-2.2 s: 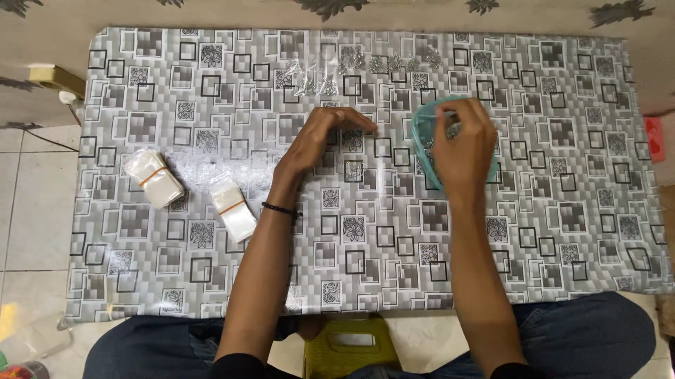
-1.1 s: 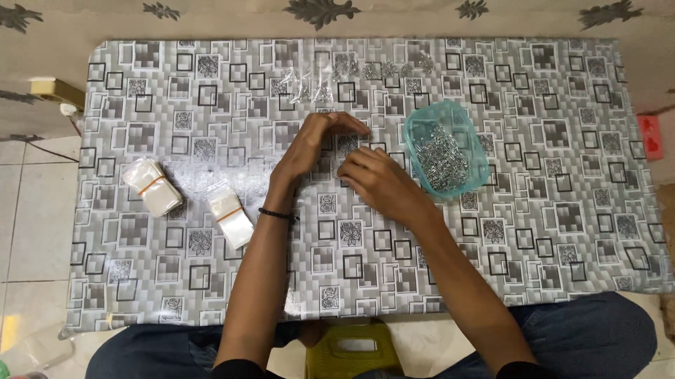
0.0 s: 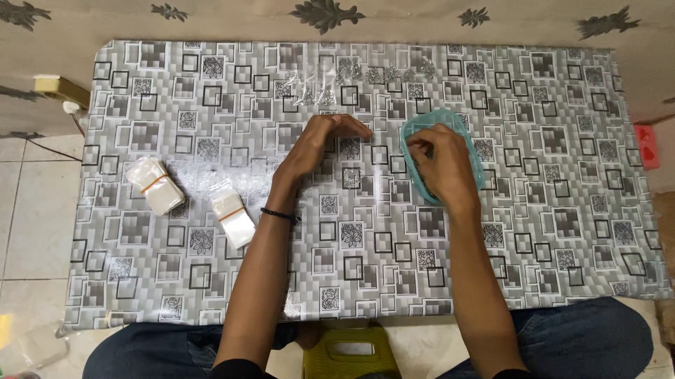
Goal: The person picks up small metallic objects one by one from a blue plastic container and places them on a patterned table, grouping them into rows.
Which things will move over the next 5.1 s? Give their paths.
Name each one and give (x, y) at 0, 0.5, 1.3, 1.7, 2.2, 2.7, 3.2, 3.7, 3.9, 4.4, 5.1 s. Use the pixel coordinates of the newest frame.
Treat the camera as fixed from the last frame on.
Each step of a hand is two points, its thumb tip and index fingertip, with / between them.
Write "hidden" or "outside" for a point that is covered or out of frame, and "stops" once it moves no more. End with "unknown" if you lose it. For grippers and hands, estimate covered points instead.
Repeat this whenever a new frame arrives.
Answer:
right hand: (411, 153)/(406, 147) (425, 145)/(424, 139) (404, 142)/(401, 137) (365, 168)/(363, 169) (414, 159)/(413, 151) (426, 135)/(427, 135) (356, 171)/(355, 171) (414, 145)/(418, 141) (411, 158)/(405, 150) (419, 148)/(424, 154) (356, 180)/(348, 176)

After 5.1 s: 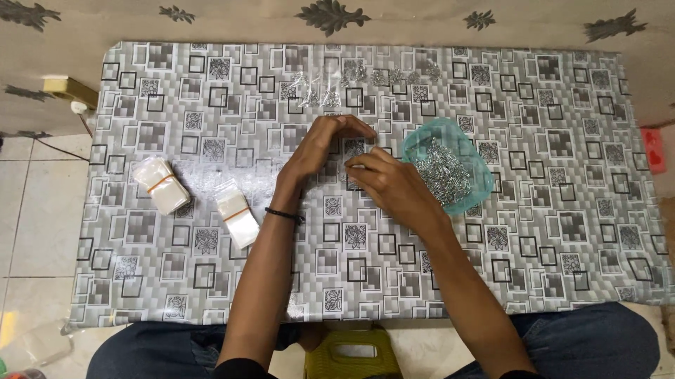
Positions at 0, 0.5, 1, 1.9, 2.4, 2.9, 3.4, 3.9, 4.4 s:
right hand: (361, 181)/(352, 177) (387, 146)/(385, 148) (412, 160)/(411, 153) (417, 164)/(422, 156) (418, 151)/(421, 150) (365, 175)/(361, 171) (416, 148)/(414, 145) (415, 161)/(412, 158) (362, 180)/(362, 179)

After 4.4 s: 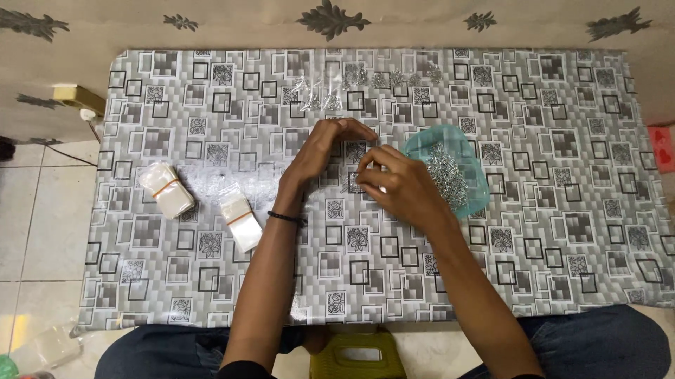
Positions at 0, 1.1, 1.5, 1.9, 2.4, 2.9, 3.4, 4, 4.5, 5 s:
right hand: (363, 184)/(364, 182) (421, 165)/(412, 155) (426, 158)/(420, 152) (417, 169)/(413, 163) (423, 158)/(423, 156) (420, 156)/(417, 149) (425, 161)/(423, 158) (428, 161)/(426, 159) (385, 180)/(376, 174) (378, 169)/(375, 169)

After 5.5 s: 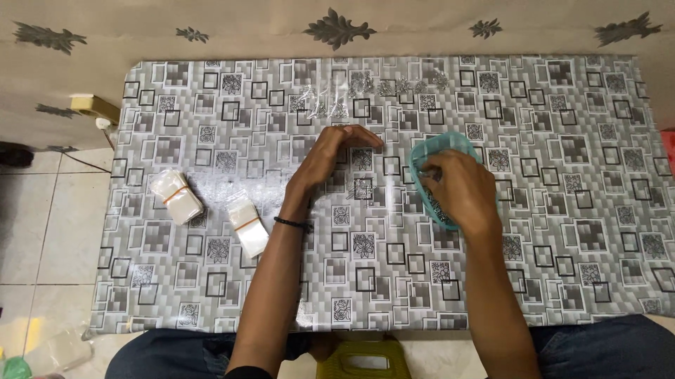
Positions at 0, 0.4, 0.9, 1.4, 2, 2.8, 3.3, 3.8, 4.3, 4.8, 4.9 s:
right hand: (425, 183)/(424, 170) (429, 169)/(426, 165) (429, 168)/(424, 166) (428, 163)/(428, 166) (422, 157)/(422, 156) (398, 164)/(404, 167) (424, 179)/(418, 174) (430, 172)/(425, 169) (425, 162)/(425, 159) (377, 187)/(374, 185) (371, 193)/(367, 191)

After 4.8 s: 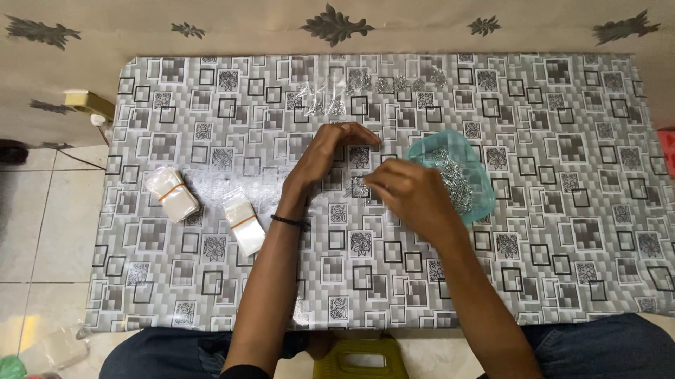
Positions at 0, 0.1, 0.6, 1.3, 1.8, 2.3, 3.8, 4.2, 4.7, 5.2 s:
right hand: (375, 186)/(372, 184) (369, 192)/(365, 190) (436, 170)/(439, 163) (432, 172)/(432, 171) (421, 155)/(423, 157) (408, 155)/(407, 154) (369, 181)/(356, 174) (439, 162)/(437, 152) (449, 177)/(447, 176) (461, 178)/(461, 174)

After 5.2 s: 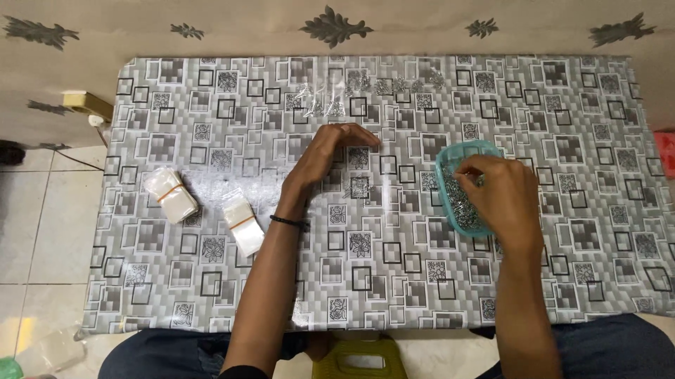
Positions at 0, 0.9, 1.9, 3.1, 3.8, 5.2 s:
right hand: (460, 178)/(459, 174) (364, 200)/(364, 202) (452, 172)/(449, 169) (375, 196)/(377, 199) (452, 172)/(453, 164) (441, 154)/(437, 157)

